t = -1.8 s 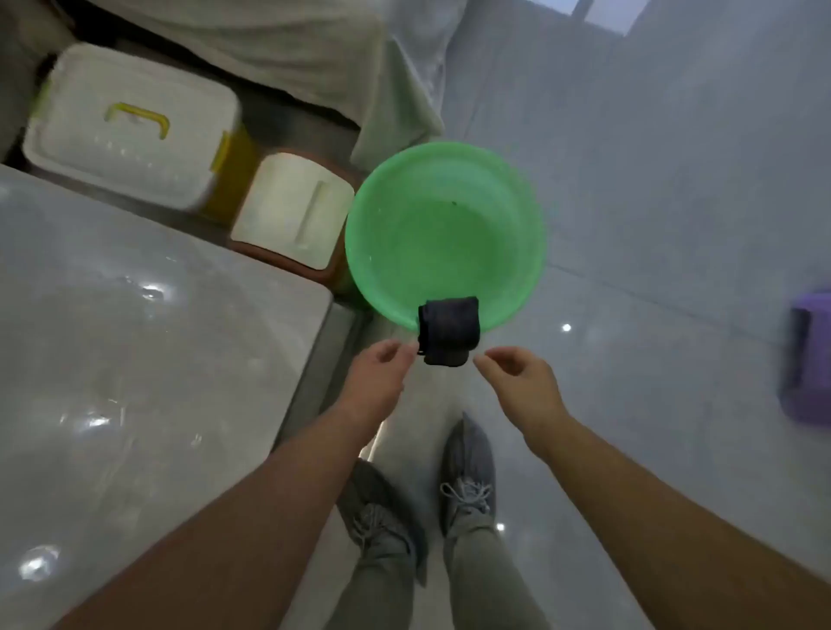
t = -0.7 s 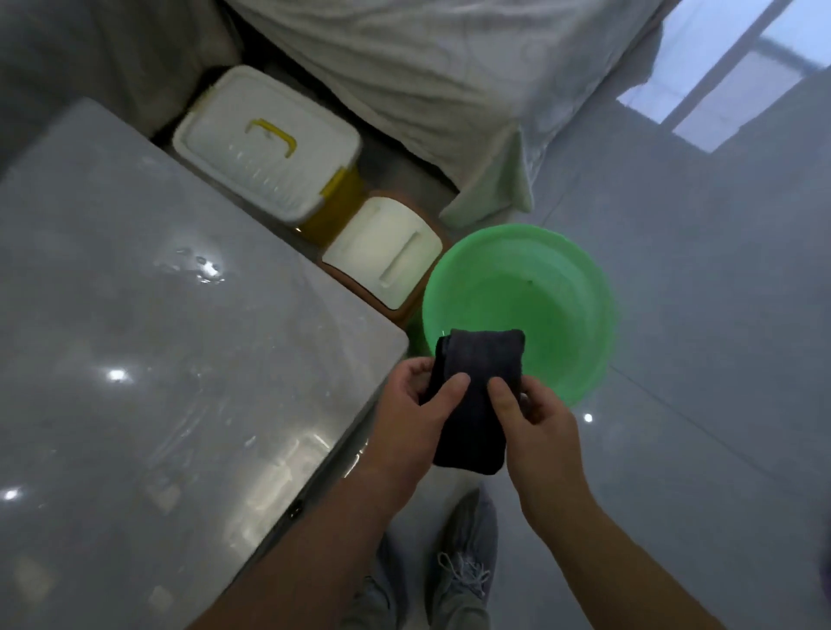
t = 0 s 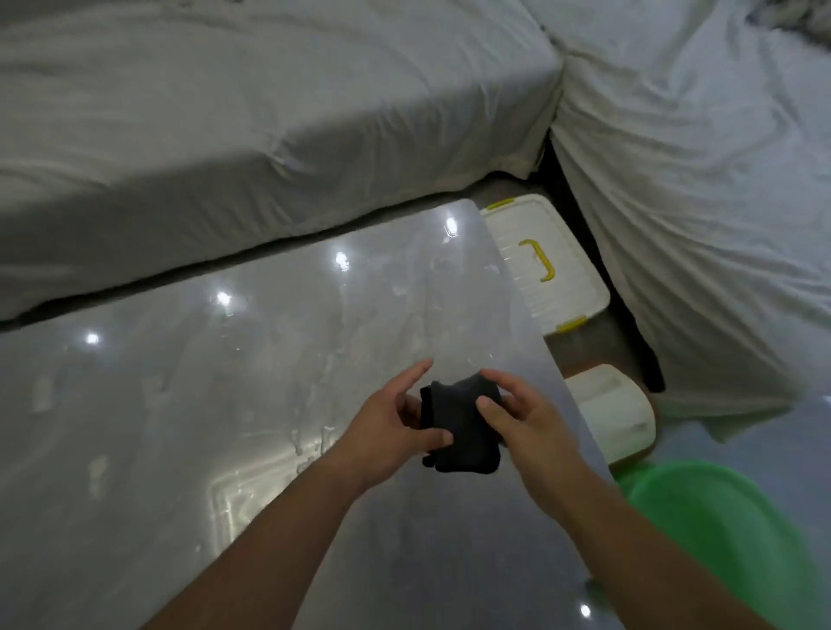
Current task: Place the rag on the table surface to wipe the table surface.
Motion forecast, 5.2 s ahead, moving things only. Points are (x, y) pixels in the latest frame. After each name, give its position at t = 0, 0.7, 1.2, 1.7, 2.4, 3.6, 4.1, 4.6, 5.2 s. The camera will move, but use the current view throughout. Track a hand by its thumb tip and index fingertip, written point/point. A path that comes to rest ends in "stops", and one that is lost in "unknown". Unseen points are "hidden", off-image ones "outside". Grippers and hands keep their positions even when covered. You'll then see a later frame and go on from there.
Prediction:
dark folded rag: (461, 425) (446, 283) (450, 218) (412, 247) (389, 231) (441, 320) (436, 330) (405, 316) (452, 307)
left hand: (448, 441)/(437, 367) (427, 273)/(427, 272) (381, 269)/(365, 260) (376, 278)/(356, 257) (366, 302)/(344, 283) (401, 347)/(373, 316) (389, 362)/(369, 334) (387, 375)/(364, 339) (398, 385)/(383, 347)
right hand: (477, 400)/(479, 371) (440, 276)/(445, 269) (434, 231)/(452, 210) (417, 265)/(409, 233) (390, 247)/(384, 217) (448, 340)/(430, 309) (442, 349)/(424, 321) (417, 331)/(393, 308) (456, 324)/(445, 293)

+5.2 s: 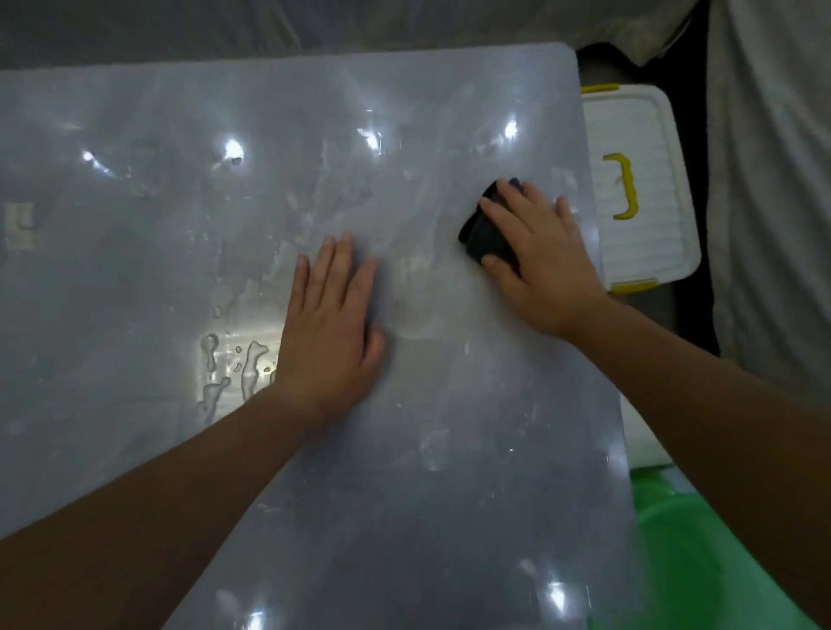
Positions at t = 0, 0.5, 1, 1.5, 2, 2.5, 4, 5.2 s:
dark folded rag: (491, 226) (485, 298) (506, 372) (476, 361) (441, 389) (349, 425) (335, 486) (213, 504)
left hand: (374, 323)/(367, 261) (395, 387)/(400, 326) (403, 413)/(404, 371) (372, 488)/(373, 424) (364, 491)/(361, 428) (274, 499)/(266, 434) (214, 547)/(220, 486) (136, 513)/(150, 451)
right hand: (487, 255)/(485, 201) (479, 328)/(484, 273) (514, 401)/(494, 346) (473, 386)/(479, 326) (432, 418)/(439, 358) (348, 460)/(341, 400) (335, 519)/(333, 456) (219, 535)/(202, 475)

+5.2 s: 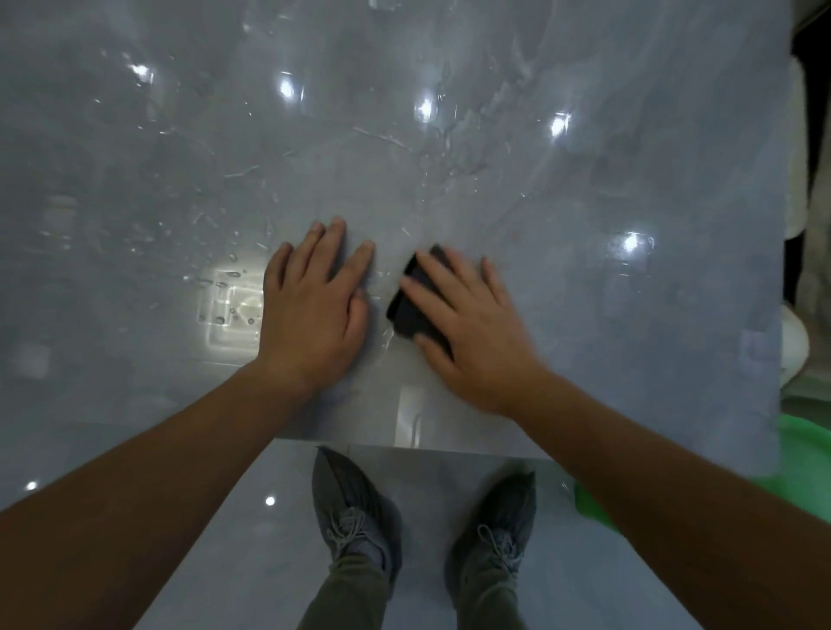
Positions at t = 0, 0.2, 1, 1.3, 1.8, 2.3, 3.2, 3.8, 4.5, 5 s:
dark folded rag: (419, 299) (457, 296) (478, 230) (534, 92) (534, 41) outside outside outside (453, 20) (462, 51)
left hand: (355, 288)/(362, 243) (361, 284)/(362, 243) (381, 227)/(378, 178) (385, 198)/(380, 174) (413, 87)/(400, 43) (421, 84)/(401, 52) (333, 32)/outside (313, 28)/outside (323, 100)/(322, 70) (308, 140)/(292, 102)
right hand: (422, 328)/(411, 271) (461, 326)/(446, 272) (472, 258)/(473, 204) (524, 107)/(546, 63) (526, 64)/(533, 18) (487, 18)/outside outside outside (447, 50)/outside (458, 74)/(464, 23)

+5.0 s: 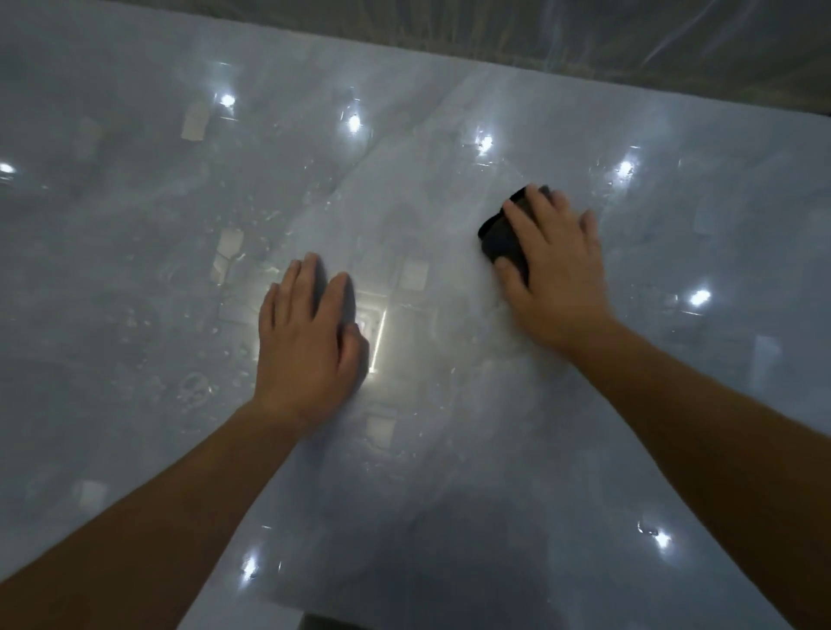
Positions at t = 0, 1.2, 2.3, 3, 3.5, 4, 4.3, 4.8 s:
dark folded rag: (510, 233) (388, 297) (463, 392) (364, 460) (288, 384) (302, 305) (242, 323) (256, 346)
left hand: (347, 324)/(338, 278) (285, 347)/(277, 292) (347, 427)/(348, 367) (260, 414)/(260, 353) (225, 356)/(225, 297) (212, 362)/(216, 302) (187, 353)/(181, 291) (166, 354)/(175, 291)
right hand: (504, 256)/(516, 204) (386, 323)/(382, 268) (451, 418)/(464, 362) (351, 492)/(362, 430) (279, 413)/(290, 355) (289, 326)/(312, 272) (236, 354)/(243, 300) (252, 376)/(257, 320)

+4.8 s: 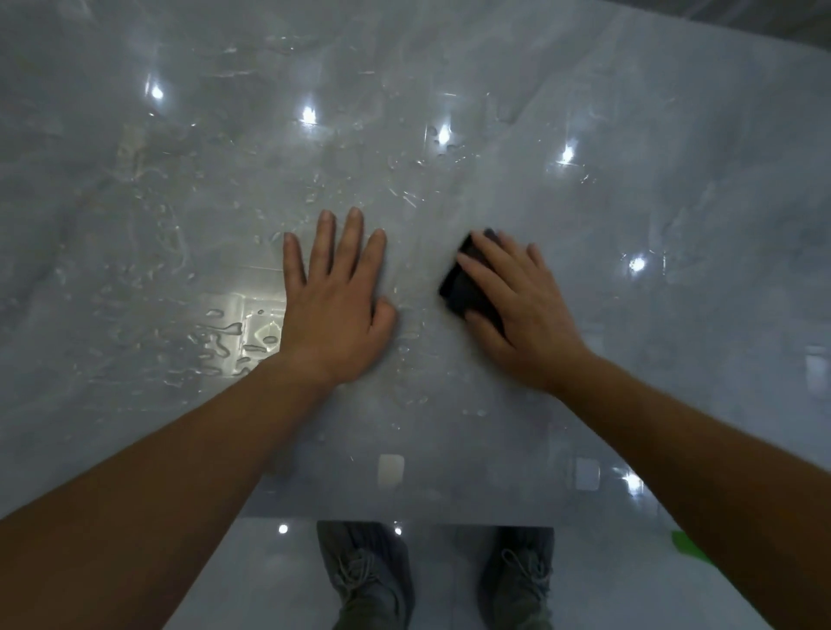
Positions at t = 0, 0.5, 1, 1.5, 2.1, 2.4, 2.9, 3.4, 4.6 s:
dark folded rag: (473, 278) (437, 355) (483, 391) (544, 437) (575, 456) (618, 462) (431, 300) (452, 254) (507, 131)
left hand: (381, 295)/(374, 231) (376, 372)/(373, 315) (404, 401)/(398, 335) (477, 415)/(459, 353) (486, 438)/(471, 380) (460, 432)/(457, 382) (318, 373)/(317, 320) (317, 319)/(321, 273) (457, 56)/(448, 61)
right hand: (473, 308)/(467, 253) (434, 392)/(432, 334) (482, 430)/(475, 370) (540, 476)/(534, 418) (577, 495)/(571, 437) (599, 483)/(622, 429) (419, 326)/(437, 270) (434, 271)/(457, 223) (508, 134)/(502, 96)

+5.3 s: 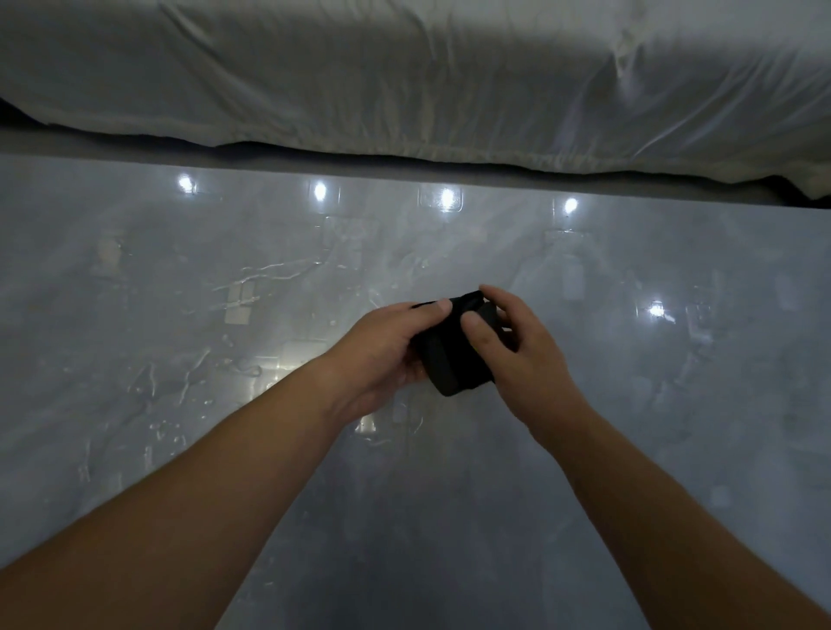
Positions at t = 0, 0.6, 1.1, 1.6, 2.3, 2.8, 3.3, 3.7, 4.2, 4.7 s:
dark folded rag: (454, 344) (476, 347) (502, 337) (552, 267) (445, 249) (427, 267) (426, 304) (407, 375) (388, 433) (369, 497)
left hand: (448, 308)/(459, 316) (433, 312)/(446, 314) (468, 290)/(469, 266) (385, 311)/(376, 274) (357, 332)/(348, 287) (337, 350)/(316, 307) (331, 415)/(313, 369) (319, 439)/(299, 386) (289, 457)/(287, 406) (268, 527)/(266, 465)
right hand: (466, 315)/(475, 287) (511, 299)/(502, 305) (528, 340)/(527, 310) (511, 270)/(538, 231) (415, 279)/(416, 231) (416, 299)/(399, 260) (413, 339)/(396, 299) (398, 416)/(381, 369) (378, 481)/(361, 428) (356, 552)/(339, 493)

